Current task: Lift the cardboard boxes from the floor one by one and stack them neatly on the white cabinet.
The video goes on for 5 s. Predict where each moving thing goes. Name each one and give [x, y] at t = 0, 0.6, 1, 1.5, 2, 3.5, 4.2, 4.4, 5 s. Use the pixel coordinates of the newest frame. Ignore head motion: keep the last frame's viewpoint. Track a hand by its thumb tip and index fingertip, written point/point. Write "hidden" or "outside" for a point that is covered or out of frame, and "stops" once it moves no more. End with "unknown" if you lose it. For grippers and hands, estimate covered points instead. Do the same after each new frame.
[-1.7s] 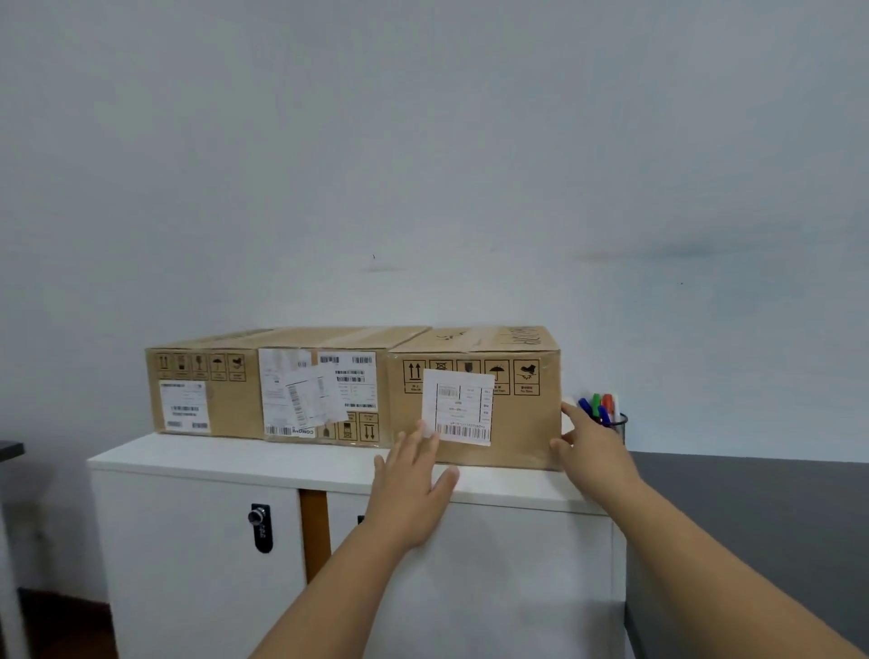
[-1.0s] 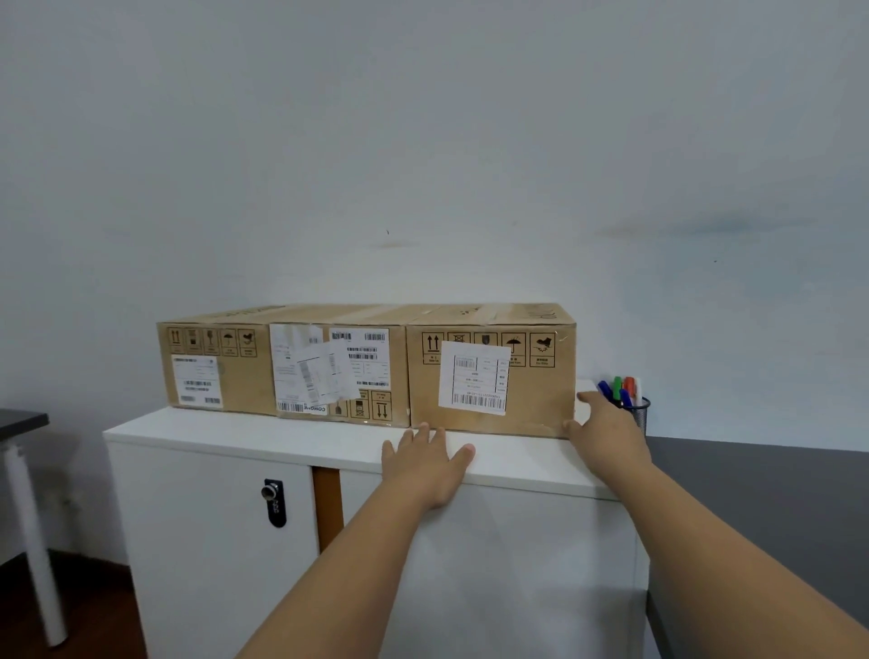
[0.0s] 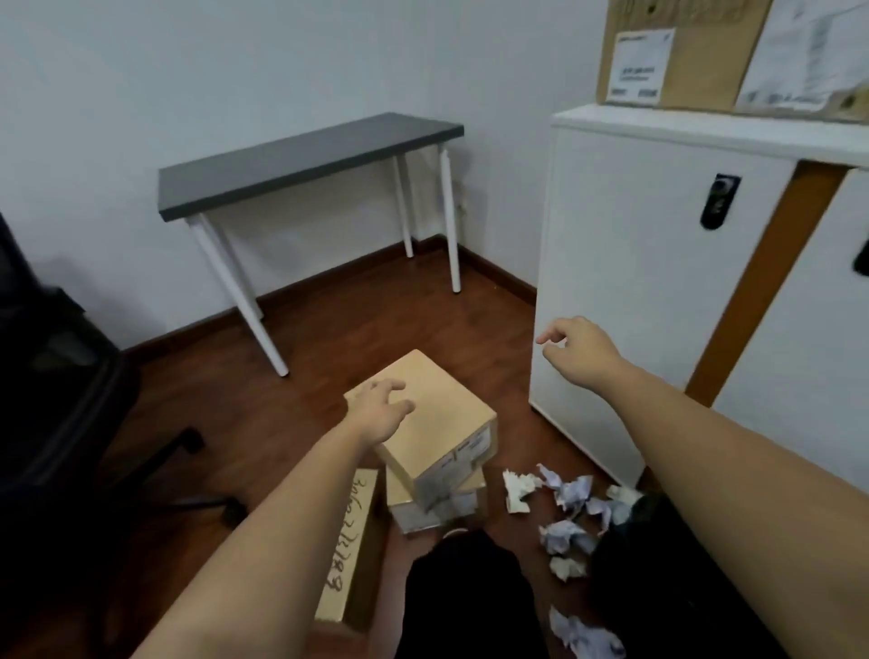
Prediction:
cardboard box with several shipping labels: [428, 424] [410, 403] [414, 405] [430, 374] [446, 189] outside outside outside outside
left hand: [409, 397]/[401, 383] [403, 469]/[390, 460] [421, 466]/[414, 471] [403, 403]/[393, 407] [411, 258]/[398, 246] outside [643, 6]/outside [646, 4]/outside [638, 31]/outside
right hand: [548, 349]/[537, 347] [472, 421]/[479, 417] [471, 420]/[498, 410] [474, 376]/[485, 369] [504, 224]/[523, 208] outside outside outside [741, 1]/outside

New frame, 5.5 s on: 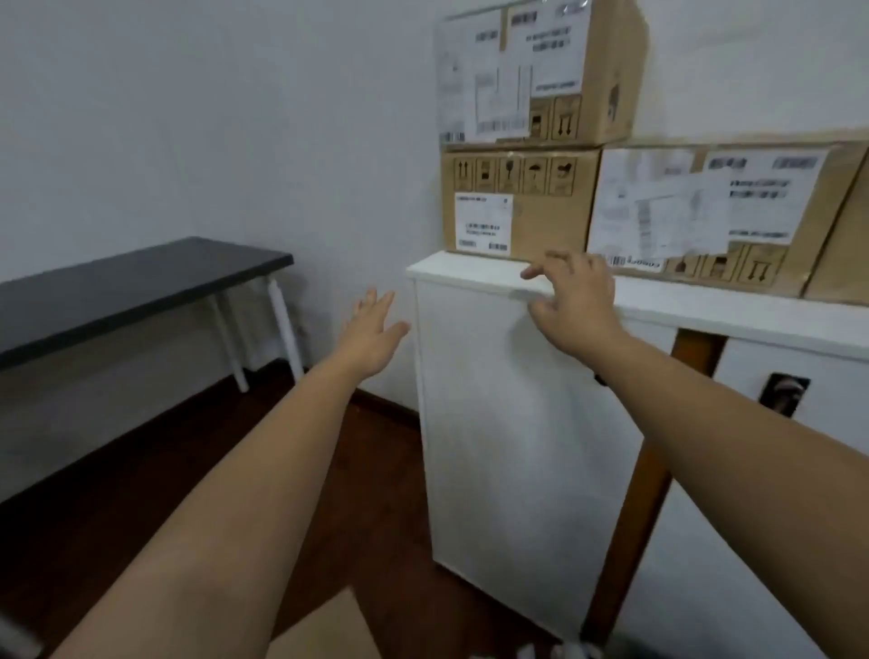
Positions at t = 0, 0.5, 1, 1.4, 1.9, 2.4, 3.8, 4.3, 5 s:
cardboard box with tilted overlapping labels: [326, 630] [326, 630] [326, 630] outside outside outside outside outside [826, 11]
left hand: [405, 319]/[388, 291] [298, 554]/[276, 529] outside outside outside outside outside outside [671, 183]/[655, 121]
right hand: [539, 298]/[526, 273] [438, 504]/[432, 478] outside outside outside outside/[359, 648] outside outside outside

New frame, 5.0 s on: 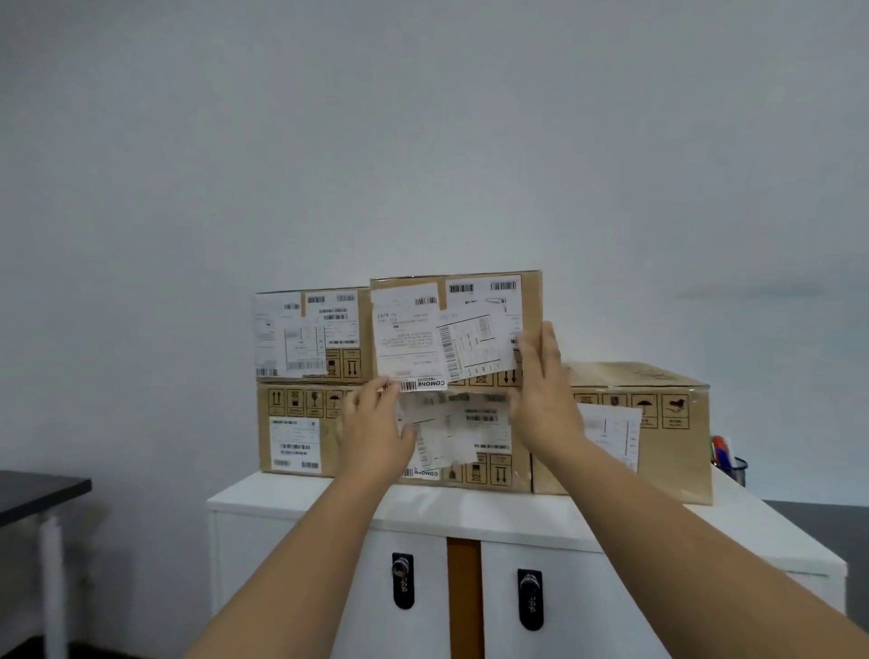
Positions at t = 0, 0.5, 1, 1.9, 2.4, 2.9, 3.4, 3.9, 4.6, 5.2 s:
cardboard box with white tape and handwriting: hidden hidden hidden hidden hidden hidden hidden hidden outside [460, 305]
left hand: [412, 417]/[397, 374] [421, 427]/[402, 385] [388, 485]/[373, 441] outside unknown
right hand: [517, 388]/[524, 329] [510, 391]/[513, 356] [469, 449]/[456, 417] outside unknown

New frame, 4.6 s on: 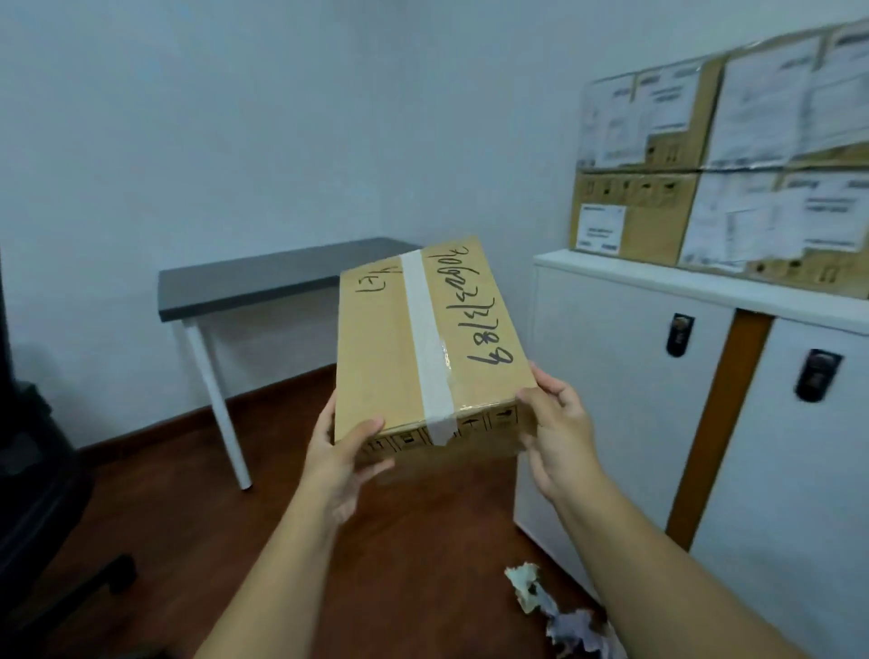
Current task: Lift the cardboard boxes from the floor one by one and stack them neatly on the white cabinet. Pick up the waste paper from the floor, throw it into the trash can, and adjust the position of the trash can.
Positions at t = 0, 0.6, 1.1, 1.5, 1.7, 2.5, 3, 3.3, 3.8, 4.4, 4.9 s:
cardboard box with white tape and handwriting: [428, 347] outside outside outside outside outside outside outside hidden hidden hidden
left hand: [385, 422]/[351, 390] [727, 147]/[662, 74] outside outside outside outside outside outside [690, 453]/[665, 407] outside outside
right hand: [515, 396]/[526, 373] outside unknown

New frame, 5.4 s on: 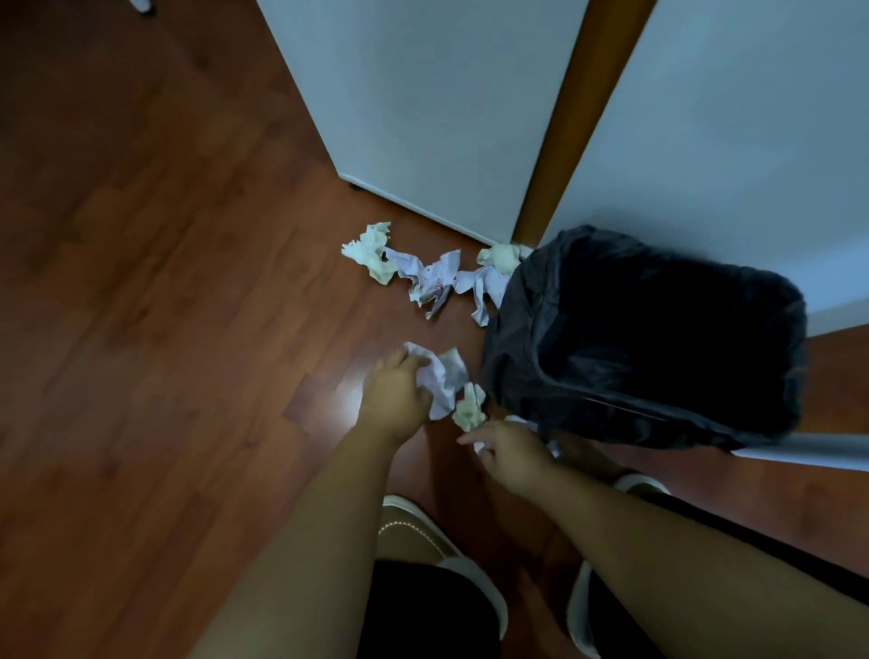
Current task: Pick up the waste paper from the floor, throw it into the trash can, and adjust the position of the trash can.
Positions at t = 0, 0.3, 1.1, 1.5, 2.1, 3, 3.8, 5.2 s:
crumpled white paper: [439, 376] [396, 249] [586, 331] [586, 331] [586, 331] [586, 331] [586, 331] hidden
long crumpled white paper: [516, 435] [455, 414] [646, 367] [646, 367] [646, 367] [646, 367] [646, 367] hidden
small pale yellow paper ball: [470, 406] [470, 406] [470, 406] [470, 406] [474, 410] [462, 402] [466, 409] [682, 359]
twisted crumpled white paper: [429, 277] [429, 277] [429, 277] [429, 277] [429, 277] [428, 275] [605, 164] hidden
left hand: [423, 390]/[427, 362] [361, 264]/[380, 240] [577, 262]/[545, 227] [392, 349]/[377, 323] [416, 333]/[420, 307] [433, 338]/[443, 307] [554, 302]/[590, 237] [353, 279]/[354, 250]
right hand: [483, 446]/[460, 435] [461, 438]/[434, 391] [842, 342]/outside [505, 433]/[488, 419] [466, 432]/[446, 412] [451, 381]/[449, 389] [452, 415]/[452, 395] [446, 279]/[461, 243]

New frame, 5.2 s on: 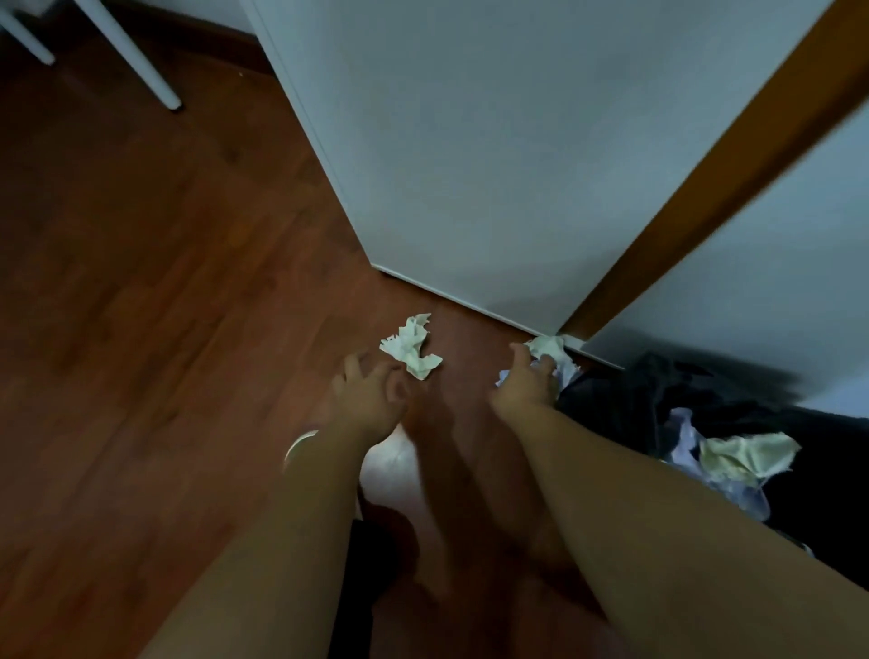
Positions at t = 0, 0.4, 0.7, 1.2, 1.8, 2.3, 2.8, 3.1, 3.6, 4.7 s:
black trash can with liner: [733, 448] [733, 448] [733, 448] [733, 448] [733, 448] [733, 448] [733, 448] [794, 542] [533, 454] [491, 353]
ragged pale yellow paper: [411, 347] [411, 347] [404, 368] [391, 408] [567, 425] [787, 466] outside [864, 641] stops
white and yellow crumpled paper bunch: [543, 363] [543, 363] [530, 383] [506, 420] [568, 540] outside outside outside stops
left hand: [403, 396]/[401, 363] [409, 382]/[418, 334] unknown

